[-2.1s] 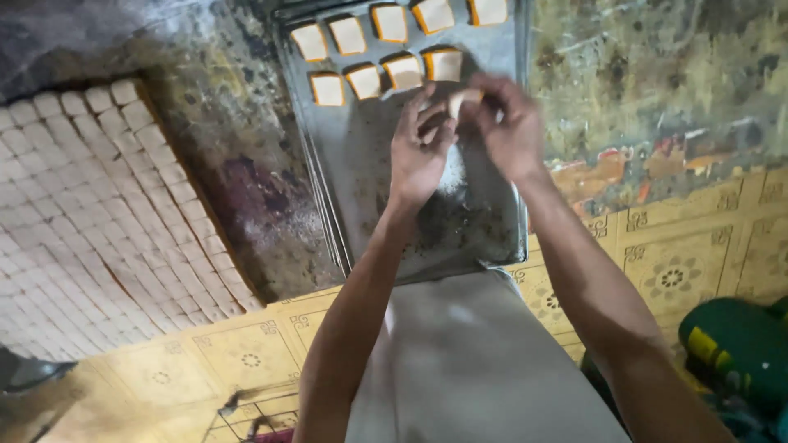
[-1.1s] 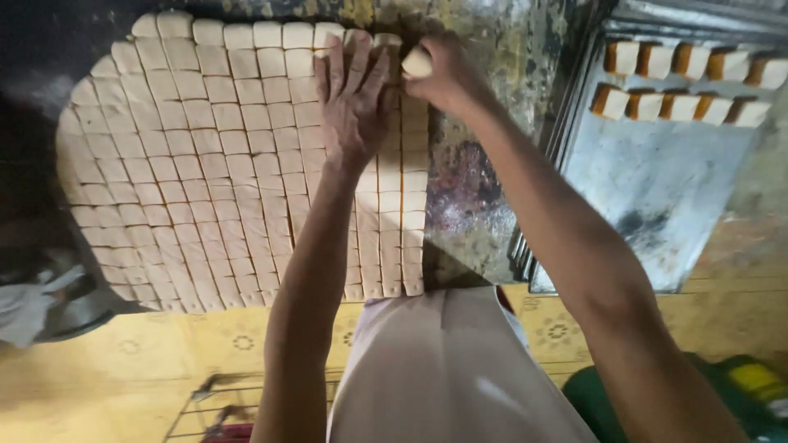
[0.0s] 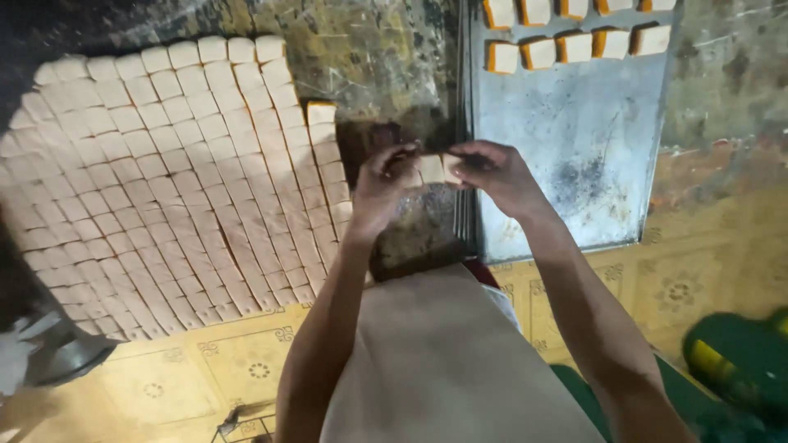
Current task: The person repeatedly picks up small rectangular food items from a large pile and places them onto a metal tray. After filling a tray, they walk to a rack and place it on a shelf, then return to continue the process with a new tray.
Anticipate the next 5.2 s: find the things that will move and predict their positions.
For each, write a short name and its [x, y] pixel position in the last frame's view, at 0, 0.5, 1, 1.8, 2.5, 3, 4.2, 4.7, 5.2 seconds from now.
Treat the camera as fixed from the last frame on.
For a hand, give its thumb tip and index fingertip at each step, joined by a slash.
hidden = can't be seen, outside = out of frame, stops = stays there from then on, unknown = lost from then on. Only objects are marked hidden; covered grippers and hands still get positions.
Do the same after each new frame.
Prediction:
square dough piece with orange edge: [453, 169] [512, 114] [502, 100] stops
square dough piece with orange edge: [431, 169] [459, 149] [536, 134] [537, 97] stops
square dough piece with orange edge: [409, 172] [439, 159] [491, 141] [571, 92] stops
square dough piece with orange edge: [321, 114] [321, 114] [321, 114] [321, 114] [327, 173] [349, 178] [621, 105] [605, 88] [605, 88]
square dough piece with orange edge: [324, 134] [324, 134] [324, 134] [324, 134] hidden hidden [536, 147] [618, 141] [647, 90]
square dough piece with orange edge: [327, 154] [327, 154] [327, 154] [327, 154] hidden hidden [514, 154] [567, 145] [503, 139]
left hand: [425, 169]/[422, 150] [462, 147]/[447, 135] [508, 135]/[490, 128] [462, 156]/[459, 140] [284, 154]/[269, 123] [325, 184]/[321, 174] [559, 145]/[539, 130] [593, 129]/[584, 122] [520, 137]/[508, 130]
right hand: [452, 175]/[454, 154] [523, 121]/[537, 101] [552, 132]/[564, 116] [576, 123]/[576, 115] [315, 189]/[306, 166] [341, 191]/[329, 182] [645, 102]/[655, 91] [646, 133]/[651, 119] [626, 137]/[631, 124]

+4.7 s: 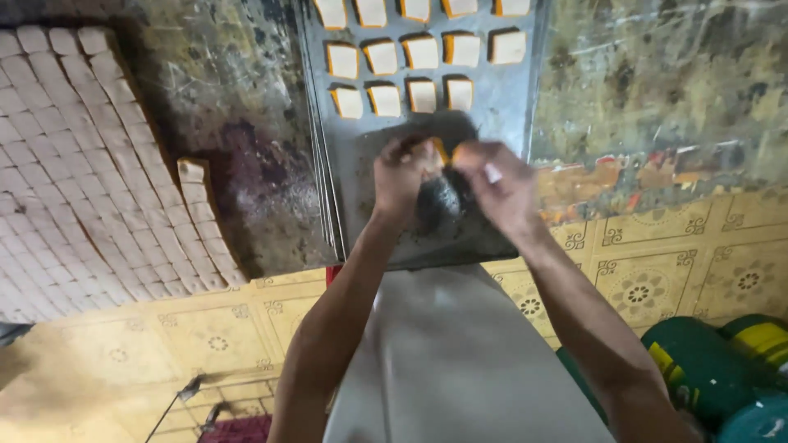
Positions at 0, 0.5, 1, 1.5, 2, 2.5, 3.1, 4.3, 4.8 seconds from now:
square dough piece with orange edge: [467, 156] [503, 105] stops
square dough piece with orange edge: [432, 154] [351, 146] stops
square dough piece with orange edge: [191, 171] [191, 171] [192, 176] [208, 227] [283, 251] [365, 205] [382, 147] stops
square dough piece with orange edge: [195, 192] [195, 192] [188, 212] [181, 234] [260, 250] [338, 205] [379, 189] [420, 147] [420, 147]
square dough piece with orange edge: [202, 212] [202, 212] [192, 223] [181, 235] [260, 244] [321, 204] [358, 190] [465, 145] [465, 145]
square dough piece with orange edge: [209, 230] [209, 230] [209, 230] [209, 230] [209, 230] [209, 230] [209, 230] [209, 230] [193, 265]
short dough strip with orange edge: [223, 258] [223, 258] [223, 258] [223, 258] [223, 258] [223, 258] [223, 258] [223, 258] [217, 276]
left hand: [430, 144]/[425, 134] [338, 149]/[324, 141] [127, 238]/[103, 217] [192, 247]/[180, 234] [194, 259]/[175, 232] [341, 212]/[329, 191] [357, 195]/[358, 181] [288, 250]/[284, 239] [206, 295]/[170, 269]
right hand: [465, 154]/[467, 140] [440, 158]/[439, 145] [158, 195]/[170, 177] [165, 261]/[160, 232] [236, 264]/[237, 241] [335, 221]/[340, 200] [386, 184]/[388, 162] [349, 223]/[349, 214] [188, 281]/[195, 272]

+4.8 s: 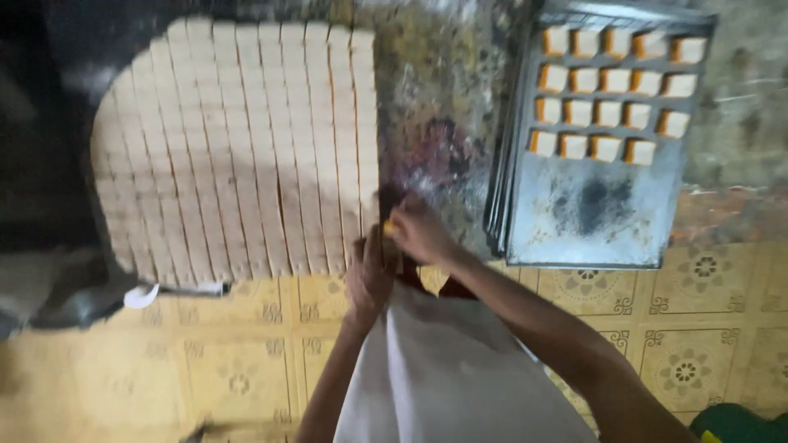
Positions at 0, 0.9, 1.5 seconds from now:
square dough piece with orange edge: [390, 228] [604, 219] [709, 142]
short dough strip with orange edge: [389, 250] [554, 203] [574, 218]
left hand: [397, 258]/[378, 225] [573, 205]/[558, 193] [593, 214]/[586, 201]
right hand: [390, 240]/[397, 232] [613, 224]/[614, 211] [636, 198]/[639, 186]

